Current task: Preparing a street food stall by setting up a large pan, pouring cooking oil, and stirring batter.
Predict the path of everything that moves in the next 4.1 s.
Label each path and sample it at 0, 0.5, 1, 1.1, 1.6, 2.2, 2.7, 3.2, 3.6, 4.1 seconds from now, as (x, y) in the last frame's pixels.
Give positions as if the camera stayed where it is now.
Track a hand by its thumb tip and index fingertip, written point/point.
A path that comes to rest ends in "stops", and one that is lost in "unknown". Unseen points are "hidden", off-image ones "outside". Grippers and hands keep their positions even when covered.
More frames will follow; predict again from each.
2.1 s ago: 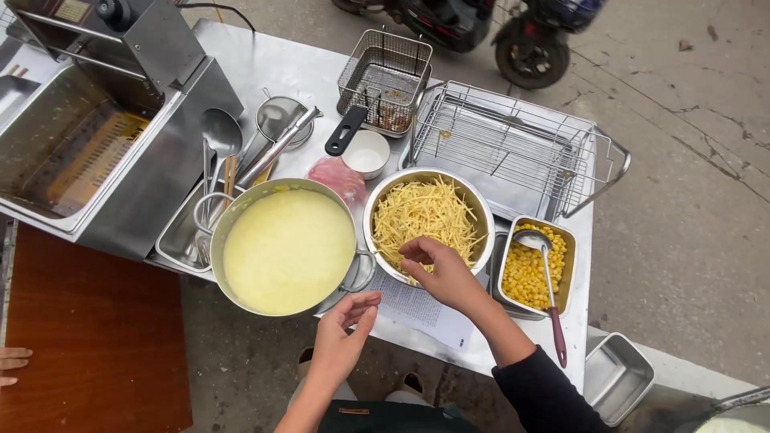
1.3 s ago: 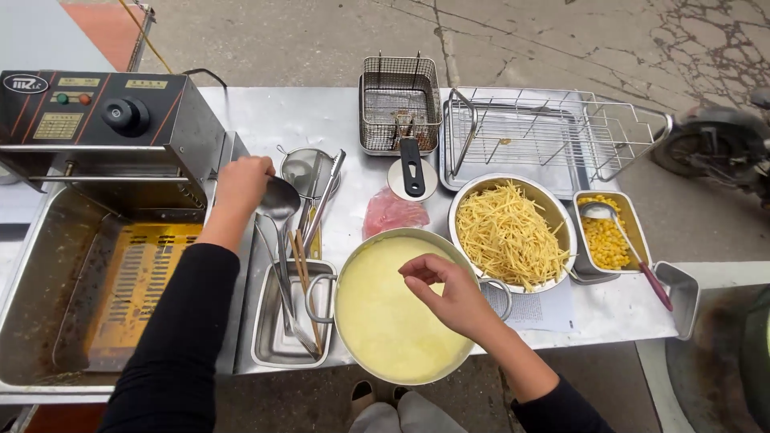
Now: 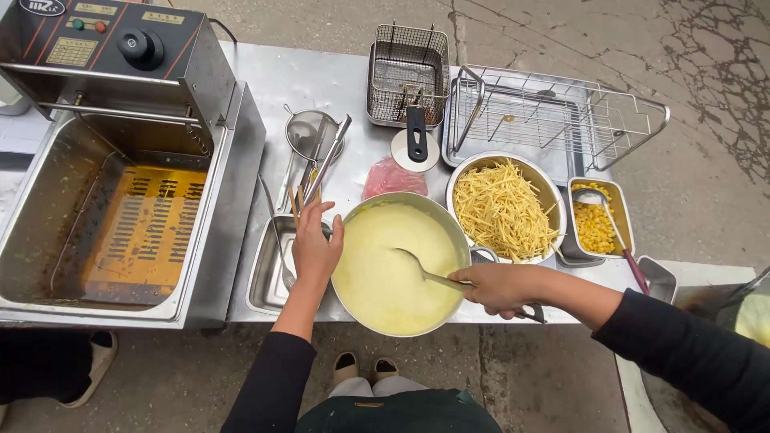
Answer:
large steel ladle with grey handle: (443, 280) (457, 281) (421, 246) (431, 242) (423, 298) (460, 281) (407, 254) (443, 301) (417, 254) (443, 320)
left hand: (339, 221)/(334, 207) (334, 226)/(338, 215) (327, 226)/(334, 217) (325, 227)/(333, 217) (323, 224)/(331, 213) stops
right hand: (467, 293)/(457, 286) (470, 294)/(462, 283) (460, 268)/(437, 250) (473, 268)/(450, 251) (441, 302)/(430, 296) (475, 285)/(474, 293) (449, 270)/(429, 257) (458, 308)/(450, 303) (461, 280)/(430, 255) (463, 330)/(442, 313)

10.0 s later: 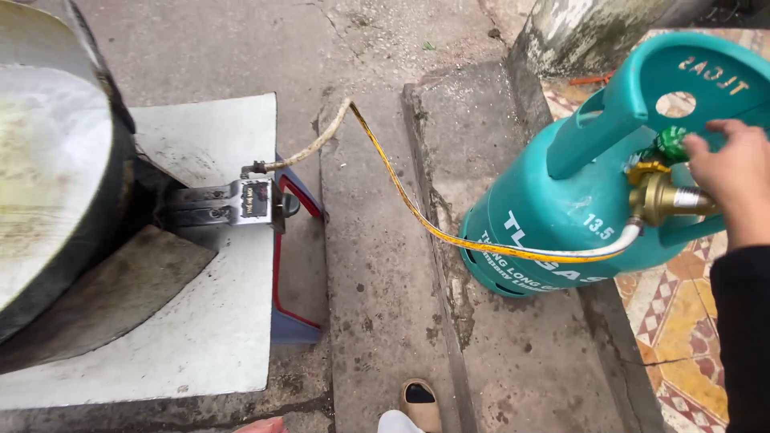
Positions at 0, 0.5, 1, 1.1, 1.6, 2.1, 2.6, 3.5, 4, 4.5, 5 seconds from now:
right hand: (689, 136)/(710, 123) (655, 150)/(684, 129) (596, 131)/(639, 90) (415, 207)/(418, 160) unknown

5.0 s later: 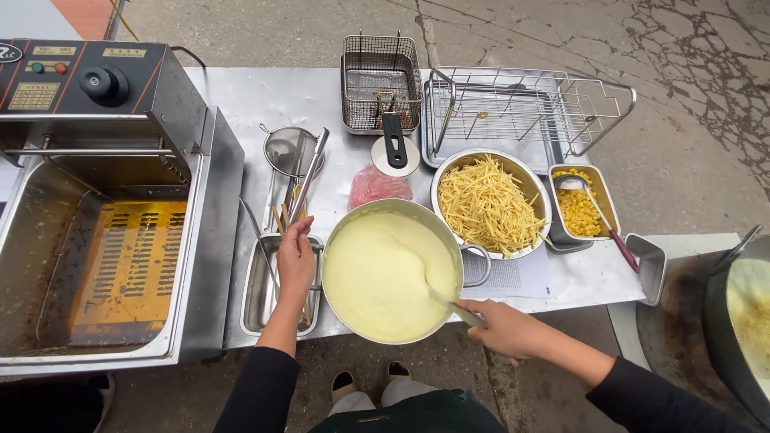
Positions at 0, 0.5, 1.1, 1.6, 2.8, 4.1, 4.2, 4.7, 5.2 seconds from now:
large steel ladle with grey handle: (452, 308) (425, 274) (415, 287) (438, 303) (433, 296) (412, 300) (414, 300) (420, 293) (420, 294)
left hand: (302, 237)/(312, 220) (302, 237)/(312, 222) (278, 221)/(279, 196) (313, 244)/(308, 229) (321, 249)/(313, 231) (285, 256)/(278, 234) (289, 257)/(283, 235) (305, 258)/(303, 237) (310, 257)/(309, 238)
right hand: (472, 332)/(457, 300) (484, 328)/(458, 287) (453, 323)/(440, 291) (464, 328)/(449, 297) (470, 321)/(454, 292) (442, 313)/(443, 305) (445, 312)/(446, 300) (452, 308)/(448, 289) (446, 306)/(445, 289)

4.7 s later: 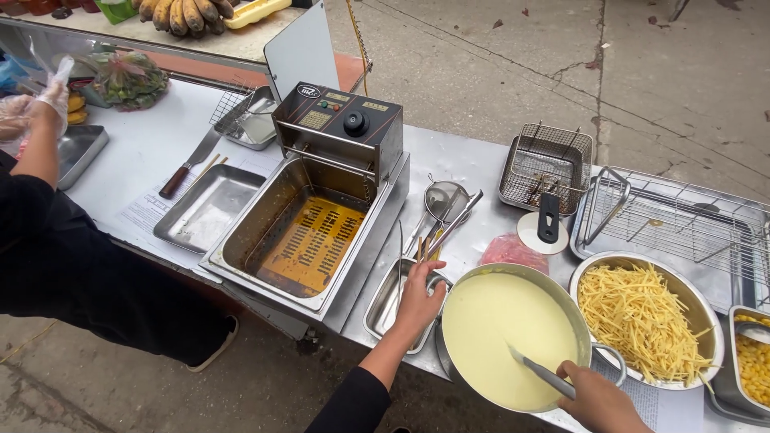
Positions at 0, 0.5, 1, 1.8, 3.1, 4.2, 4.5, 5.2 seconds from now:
large steel ladle with grey handle: (532, 366) (530, 369) (530, 371) (537, 370) (542, 375) (545, 375) (543, 374) (531, 373)
black thermos bottle: hidden hidden hidden hidden hidden (140, 323) (172, 331) (410, 307)
left hand: (440, 283)/(444, 266) (444, 284)/(448, 269) (452, 282)/(458, 267) (324, 212)/(270, 202) (271, 247)/(239, 240) (179, 300)/(108, 335) (211, 310)/(138, 324) (440, 337)/(428, 285)
right hand: (561, 403)/(561, 381) (553, 398)/(557, 381) (546, 400)/(551, 380) (554, 407)/(552, 366) (549, 395)/(570, 378) (561, 393)/(575, 373) (559, 396)/(574, 379) (542, 394)/(554, 400)

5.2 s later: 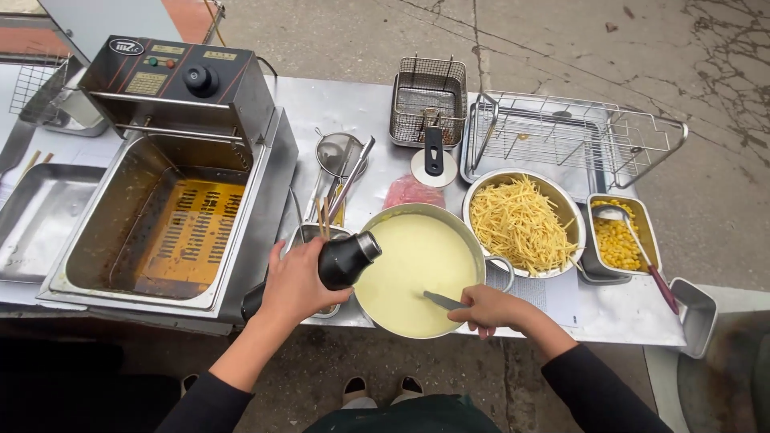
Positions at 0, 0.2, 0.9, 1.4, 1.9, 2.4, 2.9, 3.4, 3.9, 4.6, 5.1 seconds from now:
large steel ladle with grey handle: (442, 301) (446, 295) (470, 288) (451, 268) (464, 291) (441, 241) (447, 313) (479, 299) (453, 277) (472, 271) (445, 298)
black thermos bottle: (310, 275) (316, 274) (308, 276) (323, 270) (327, 275) (326, 273) (332, 274) (323, 269) (316, 267) (310, 249) (303, 250)
left hand: (347, 296)/(326, 247) (355, 298)/(340, 248) (348, 299)/(336, 246) (355, 293)/(338, 240) (356, 297)/(335, 243) (356, 297)/(333, 244) (365, 293)/(338, 243) (357, 291)/(338, 239) (352, 289)/(340, 234) (338, 274)/(340, 225) (341, 282)/(334, 223)
right hand: (453, 316)/(464, 317) (463, 312)/(465, 308) (519, 328)/(501, 296) (495, 300)/(480, 286) (481, 308)/(477, 296) (494, 269)/(469, 252) (471, 328)/(454, 314) (497, 315)/(485, 295) (490, 307)/(470, 283) (508, 308)/(496, 285) (468, 320)/(452, 297)

